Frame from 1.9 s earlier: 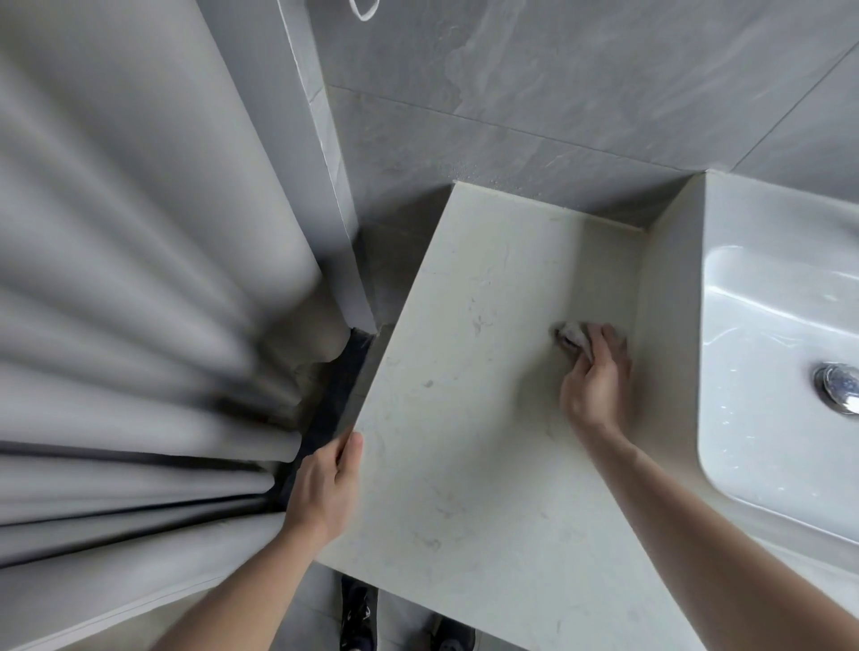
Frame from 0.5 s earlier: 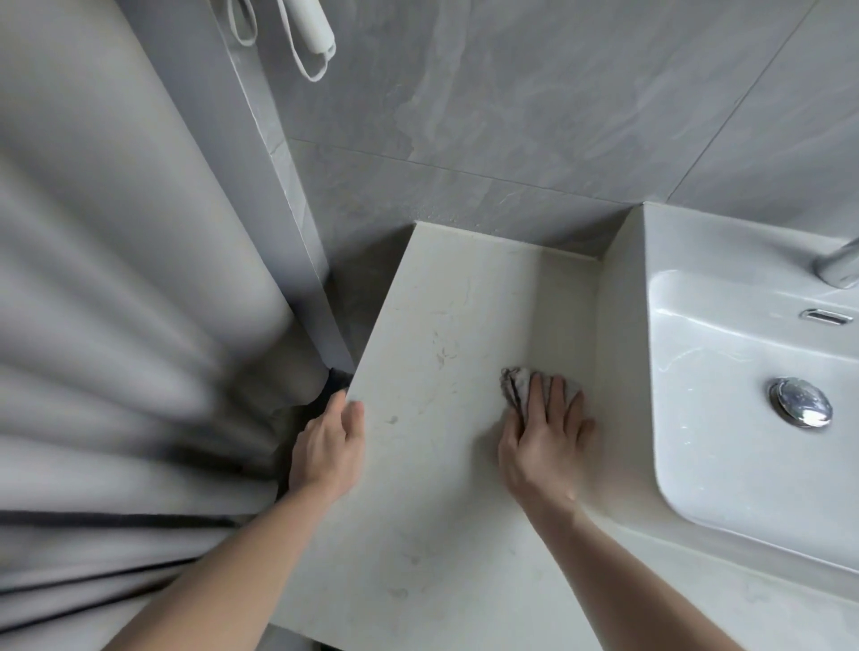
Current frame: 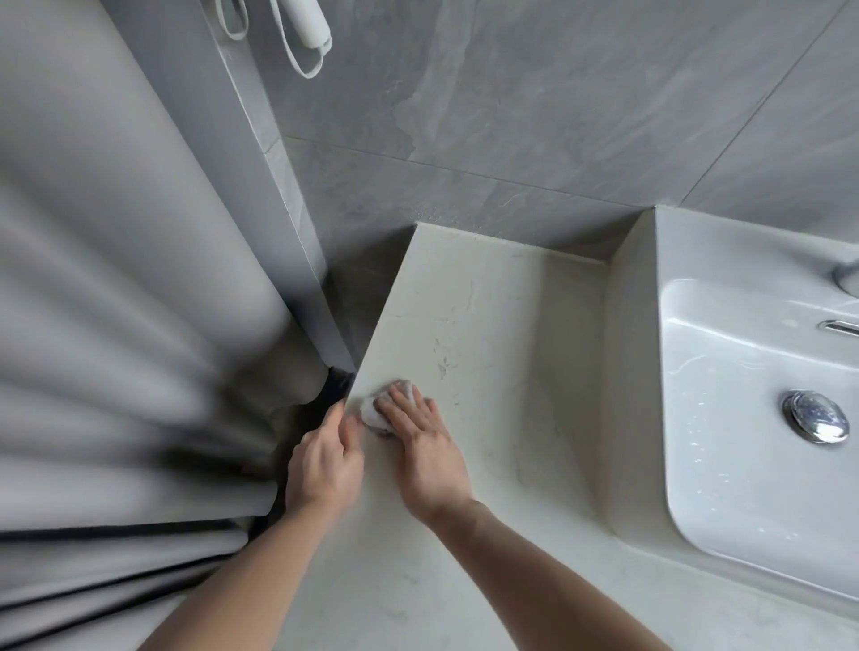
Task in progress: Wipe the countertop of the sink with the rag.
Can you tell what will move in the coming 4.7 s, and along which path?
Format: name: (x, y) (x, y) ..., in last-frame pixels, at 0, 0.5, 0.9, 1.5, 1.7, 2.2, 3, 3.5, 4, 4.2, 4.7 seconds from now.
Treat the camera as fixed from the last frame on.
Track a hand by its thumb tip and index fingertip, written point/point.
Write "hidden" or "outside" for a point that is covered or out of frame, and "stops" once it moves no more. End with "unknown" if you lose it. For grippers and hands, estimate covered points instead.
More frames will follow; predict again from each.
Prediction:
small gray rag: (384, 407) (540, 359) (356, 364) (554, 322) (477, 301) (424, 322) (387, 292) (533, 292) (470, 252) (408, 254) (507, 254)
right hand: (406, 440)/(384, 396) (522, 383)/(547, 357) (362, 396)/(355, 355) (542, 350)/(559, 319) (463, 334)/(479, 304) (443, 344)/(423, 319) (383, 318)/(388, 290) (543, 314)/(563, 294) (454, 269)/(481, 249) (395, 269)/(412, 245) (504, 271)/(523, 253)

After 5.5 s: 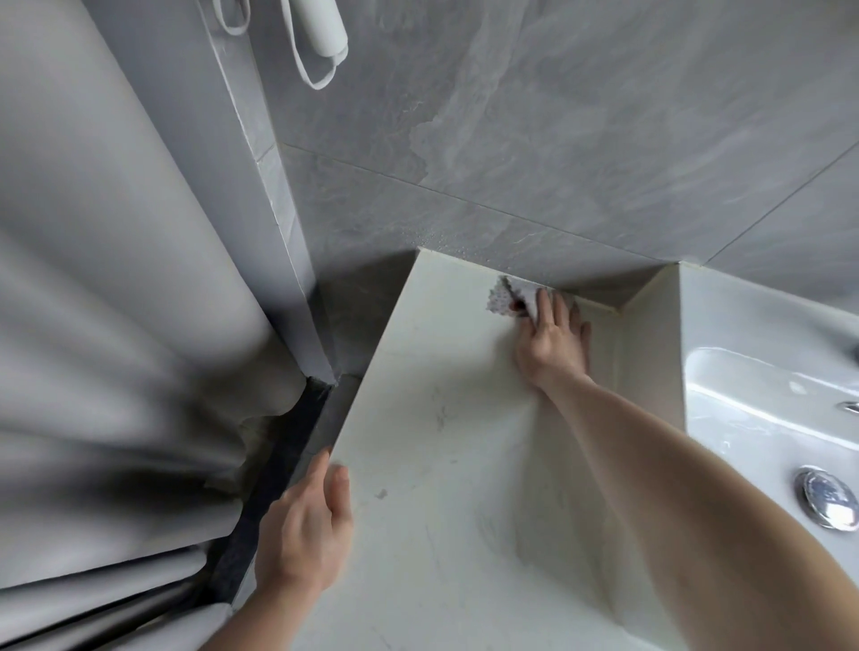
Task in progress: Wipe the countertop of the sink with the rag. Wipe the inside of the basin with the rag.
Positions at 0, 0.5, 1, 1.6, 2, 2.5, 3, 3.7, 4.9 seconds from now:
small gray rag: (517, 297) (544, 321) (493, 299) (496, 348) (554, 377) (502, 501) outside outside outside
left hand: (338, 468)/(332, 452) (338, 468)/(334, 454) (338, 468)/(335, 458) (337, 467)/(335, 458) (333, 468)/(330, 458) (335, 469)/(328, 459) (334, 479)/(322, 455) outside (709, 546)/(670, 480)
right hand: (528, 320)/(546, 296) (524, 354)/(552, 336) (471, 317)/(492, 289) (491, 374)/(502, 340) (540, 404)/(567, 377) (498, 547)/(513, 495) outside/(388, 649) outside outside

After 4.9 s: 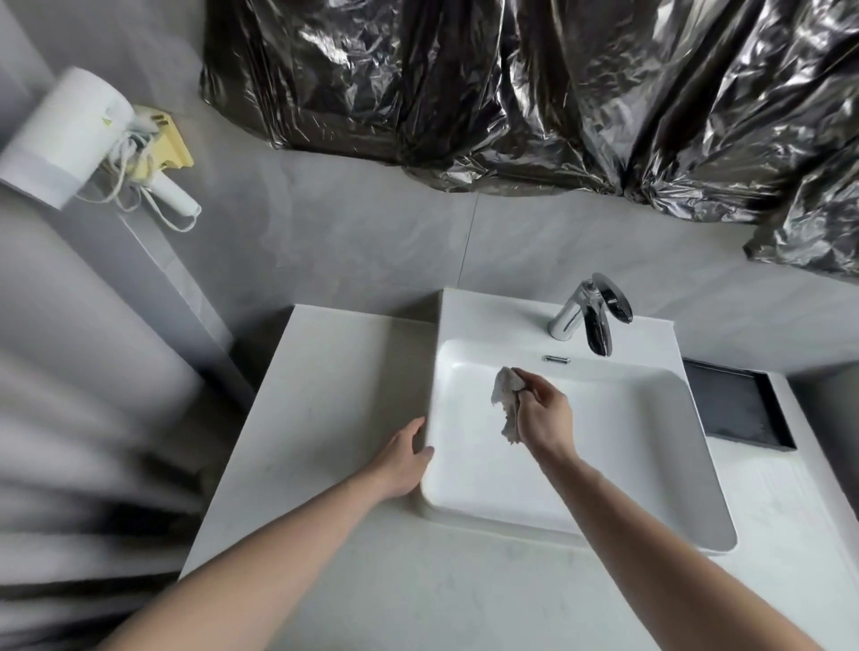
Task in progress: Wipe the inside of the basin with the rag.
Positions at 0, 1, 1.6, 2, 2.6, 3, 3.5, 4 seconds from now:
small gray rag: (509, 399) (449, 307) (462, 309) (528, 336) (640, 353) (614, 328) (631, 331) (641, 341)
left hand: (428, 447)/(422, 420) (429, 437)/(422, 404) (428, 436)/(424, 402) (425, 437)/(427, 409) (425, 442)/(436, 418) (423, 442)/(429, 415) (417, 443)/(420, 407) (411, 443)/(409, 405)
right hand: (532, 404)/(504, 381) (451, 335)/(438, 307) (463, 343)/(460, 309) (542, 377)/(526, 333) (652, 396)/(637, 361) (613, 362)/(594, 328) (629, 367)/(627, 332) (651, 362)/(643, 336)

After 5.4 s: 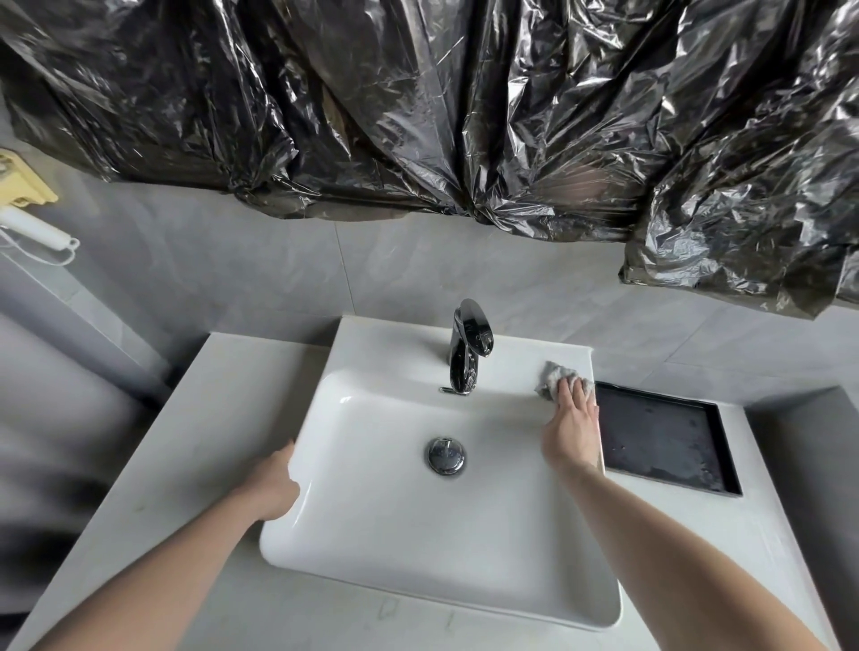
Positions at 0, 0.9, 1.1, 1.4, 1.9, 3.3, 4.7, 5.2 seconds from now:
small gray rag: (560, 380) (388, 391) (334, 392) (385, 407) (319, 422) (386, 568) (562, 474) (486, 460)
left hand: (275, 484)/(292, 443) (280, 483)/(311, 449) (281, 486)/(311, 452) (284, 485)/(312, 448) (286, 485)/(310, 451) (286, 482)/(295, 443) (275, 498)/(299, 460) (276, 504)/(304, 463)
right hand: (566, 423)/(570, 382) (366, 383)/(374, 386) (338, 387)/(328, 380) (403, 405)/(386, 401) (321, 435)/(316, 435) (398, 587)/(386, 576) (585, 496)/(568, 489) unknown

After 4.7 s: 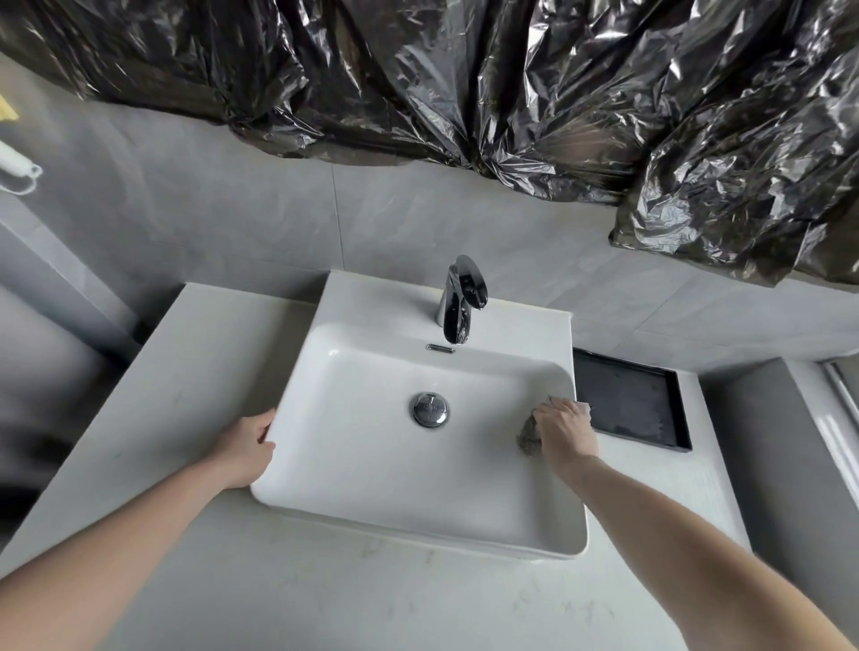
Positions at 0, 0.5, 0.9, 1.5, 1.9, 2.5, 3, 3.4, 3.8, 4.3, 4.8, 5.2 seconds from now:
small gray rag: (540, 428) (471, 414) (415, 402) (329, 384) (371, 292) (380, 312) (510, 365) (466, 268) (471, 308) (440, 312) (458, 344) (447, 351)

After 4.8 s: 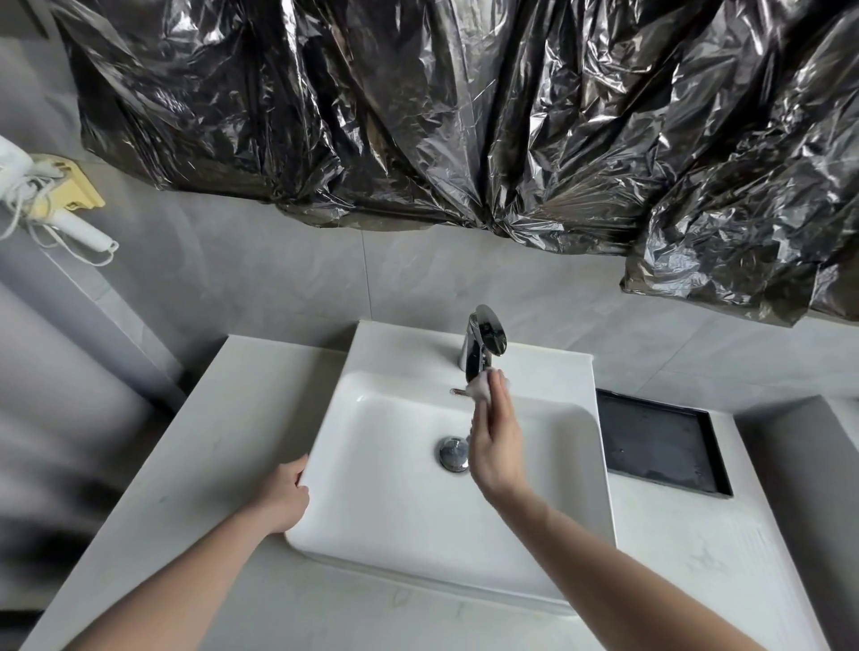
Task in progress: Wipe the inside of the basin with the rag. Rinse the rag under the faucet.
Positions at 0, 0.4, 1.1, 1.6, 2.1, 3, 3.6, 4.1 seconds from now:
small gray rag: (478, 388) (468, 395) (503, 334) (536, 404) (560, 439) (505, 456) (480, 469) (472, 458)
left hand: (296, 491)/(322, 459) (295, 490)/(325, 460) (298, 490)/(318, 476) (456, 355)/(457, 347) (490, 337)/(489, 347) (504, 469)/(489, 466) (421, 480)/(412, 496) (412, 467)/(403, 466)
right hand: (481, 401)/(476, 374) (487, 369)/(461, 374) (498, 343)/(485, 331) (545, 417)/(534, 430) (566, 441)/(553, 443) (525, 426)/(506, 428) (546, 404)/(537, 434) (521, 364)/(511, 385)

